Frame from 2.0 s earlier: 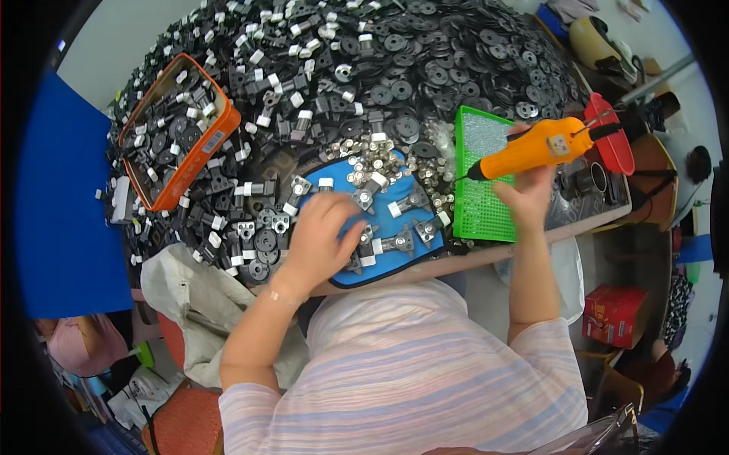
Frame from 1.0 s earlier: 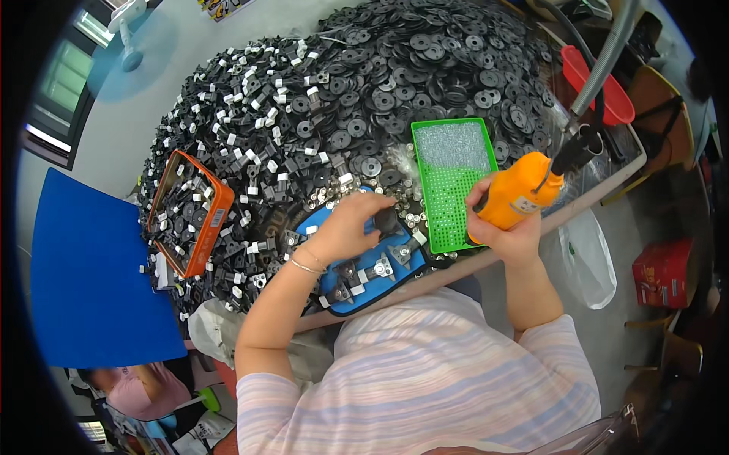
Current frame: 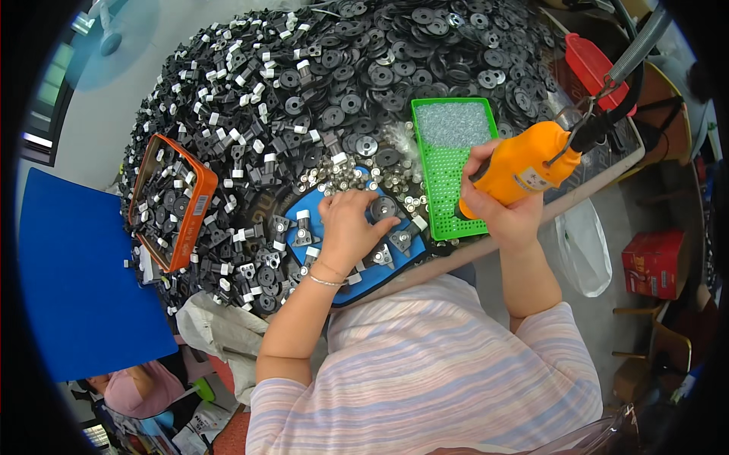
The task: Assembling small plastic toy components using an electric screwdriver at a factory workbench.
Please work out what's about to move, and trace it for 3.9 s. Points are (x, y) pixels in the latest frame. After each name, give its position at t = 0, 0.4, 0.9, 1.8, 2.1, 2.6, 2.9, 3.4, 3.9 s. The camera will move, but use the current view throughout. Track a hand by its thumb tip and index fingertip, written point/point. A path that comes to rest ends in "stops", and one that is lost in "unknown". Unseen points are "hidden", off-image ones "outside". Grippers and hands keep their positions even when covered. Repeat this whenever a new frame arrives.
orange electric screwdriver: (525, 166) (516, 157) (511, 157) (511, 161) (507, 159) (499, 162) (499, 161) (448, 156) (421, 157)
right hand: (462, 198)/(483, 146) (455, 183)/(474, 141) (458, 169)/(472, 140) (461, 175)/(473, 147) (454, 167)/(470, 145) (452, 162)/(467, 147) (452, 164)/(465, 148) (387, 180)/(397, 156) (370, 188)/(373, 167)

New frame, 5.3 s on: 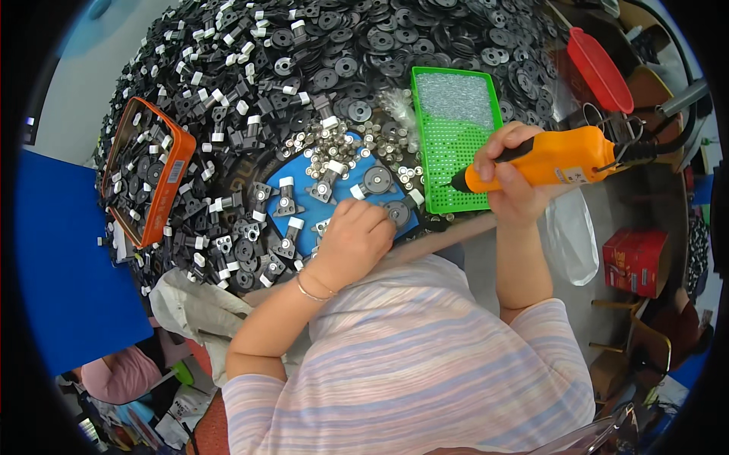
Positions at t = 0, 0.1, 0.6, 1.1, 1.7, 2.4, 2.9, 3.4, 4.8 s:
orange electric screwdriver: (540, 160) (539, 162) (544, 167) (544, 170) (547, 171) (528, 171) (520, 172) (519, 167) (524, 141)
black plastic disc: (395, 213) (394, 213) (396, 205) (401, 199) (401, 210) (398, 212) hidden hidden (399, 210)
left hand: (388, 237)/(387, 232) (397, 235)/(394, 230) (400, 232)/(396, 193) (410, 226)/(396, 190) (410, 225)/(399, 196) (403, 230)/(393, 201) unknown
right hand: (489, 168)/(510, 139) (488, 170)/(508, 141) (495, 174)/(516, 146) (494, 178)/(512, 150) (495, 180)/(514, 152) (474, 178)/(493, 152) (463, 175)/(481, 151) (465, 172)/(485, 147) (467, 156)/(483, 127)

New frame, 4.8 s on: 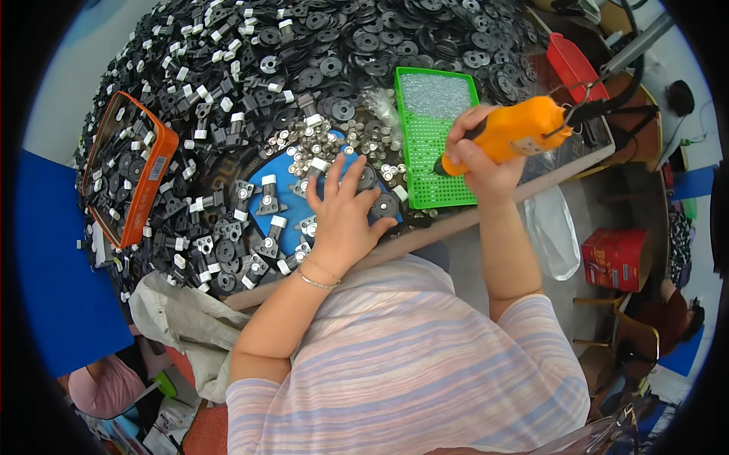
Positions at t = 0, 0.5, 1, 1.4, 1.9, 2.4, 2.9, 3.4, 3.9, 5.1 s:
orange electric screwdriver: (509, 133) (504, 142) (520, 167) (497, 165) (527, 174) (522, 175) (515, 190) (503, 187) (429, 179) (503, 129)
black plastic disc: (343, 110) (343, 110) (343, 110) (343, 110) (346, 144) (350, 182) (355, 222) stops
left hand: (390, 225)/(378, 196) (388, 223)/(378, 194) (347, 246)/(326, 201) (310, 184)/(297, 162) (342, 110)/(347, 102) (339, 207)/(350, 192) (357, 248)/(356, 218) (360, 240)/(352, 209) (364, 240)/(356, 213) (364, 233)/(351, 206)
right hand: (454, 148)/(469, 120) (450, 151)/(464, 129) (470, 173)/(492, 146) (446, 175)/(463, 146) (481, 181)/(497, 152) (485, 191)/(492, 154) (468, 204)/(479, 169) (441, 206)/(457, 171) (361, 207)/(372, 178) (453, 133)/(466, 113)

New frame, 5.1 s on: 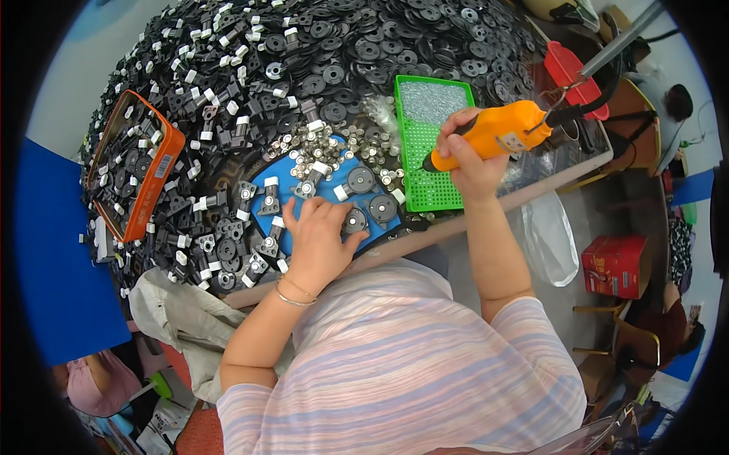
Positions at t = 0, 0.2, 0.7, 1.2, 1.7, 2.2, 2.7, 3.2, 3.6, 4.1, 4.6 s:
orange electric screwdriver: (496, 133) (493, 133) (525, 155) (535, 172) (516, 171) (500, 170) (488, 173) (464, 174) (461, 176) (464, 178) (458, 174)
black plastic disc: hidden hidden hidden (321, 128) (318, 160) (316, 195) (315, 229) (322, 235) (328, 237) (332, 248) (338, 250)
left hand: (362, 235)/(350, 209) (363, 235)/(349, 207) (346, 128)/(334, 111) (313, 137)/(328, 113) (287, 204)/(300, 198) (324, 223)/(322, 223) (317, 250)/(303, 214) (322, 244)/(315, 212) (334, 257)/(320, 227) (335, 262)/(323, 231) (340, 266)/(338, 237)
right hand: (448, 138)/(461, 119) (444, 139)/(457, 120) (478, 155)/(498, 134) (506, 171)/(514, 148) (481, 173)/(492, 147) (466, 173)/(477, 144) (451, 178)/(463, 147) (427, 185)/(438, 153) (425, 187)/(431, 154) (428, 191)/(434, 158) unknown

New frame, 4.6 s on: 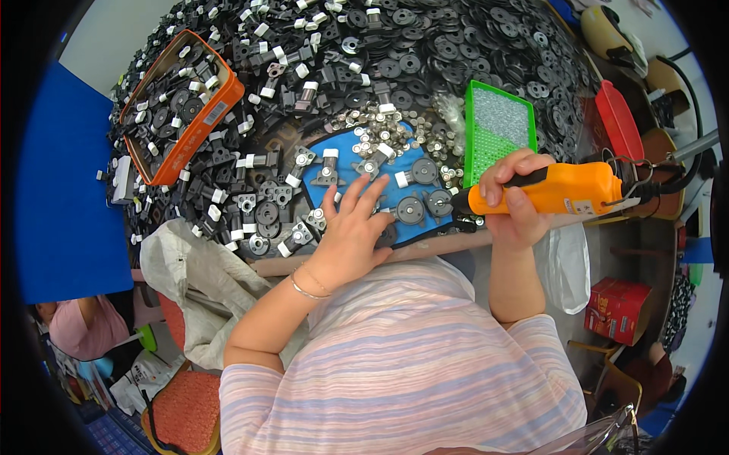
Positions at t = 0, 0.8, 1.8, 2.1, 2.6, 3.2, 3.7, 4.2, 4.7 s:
orange electric screwdriver: (540, 186) (533, 178) (472, 161) (466, 162) (456, 163) (429, 159) (577, 147) (564, 146) (561, 145)
black plastic disc: (386, 235) (366, 207) (371, 211) (371, 211) (377, 206) (377, 205) (372, 205) stops
left hand: (384, 252)/(390, 223) (373, 226)/(364, 190) (377, 226)/(369, 195) (377, 227)/(369, 195) (382, 221)/(374, 192) (381, 221)/(375, 193) (378, 221)/(368, 193) stops

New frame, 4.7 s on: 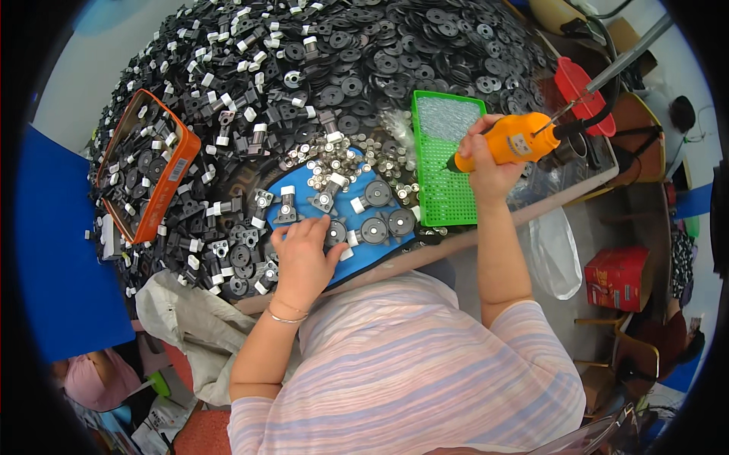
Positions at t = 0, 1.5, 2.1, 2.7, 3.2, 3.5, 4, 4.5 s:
orange electric screwdriver: (511, 141) (523, 178) (525, 182) (485, 179) (476, 176) (477, 176) (473, 178) (472, 179)
left hand: (343, 248)/(328, 221) (299, 189)/(306, 178) (321, 214)/(329, 185) (323, 214)/(339, 187) (324, 215)/(342, 188) (324, 214)/(335, 184) (325, 221)/(326, 190) (323, 216)/(330, 185)
right hand: (472, 137)/(488, 118) (496, 180)/(508, 147) (499, 183)/(508, 147) (436, 190)/(454, 151) (426, 187)/(442, 150) (427, 188)/(443, 152) (424, 189)/(437, 152) (427, 193)/(435, 153)

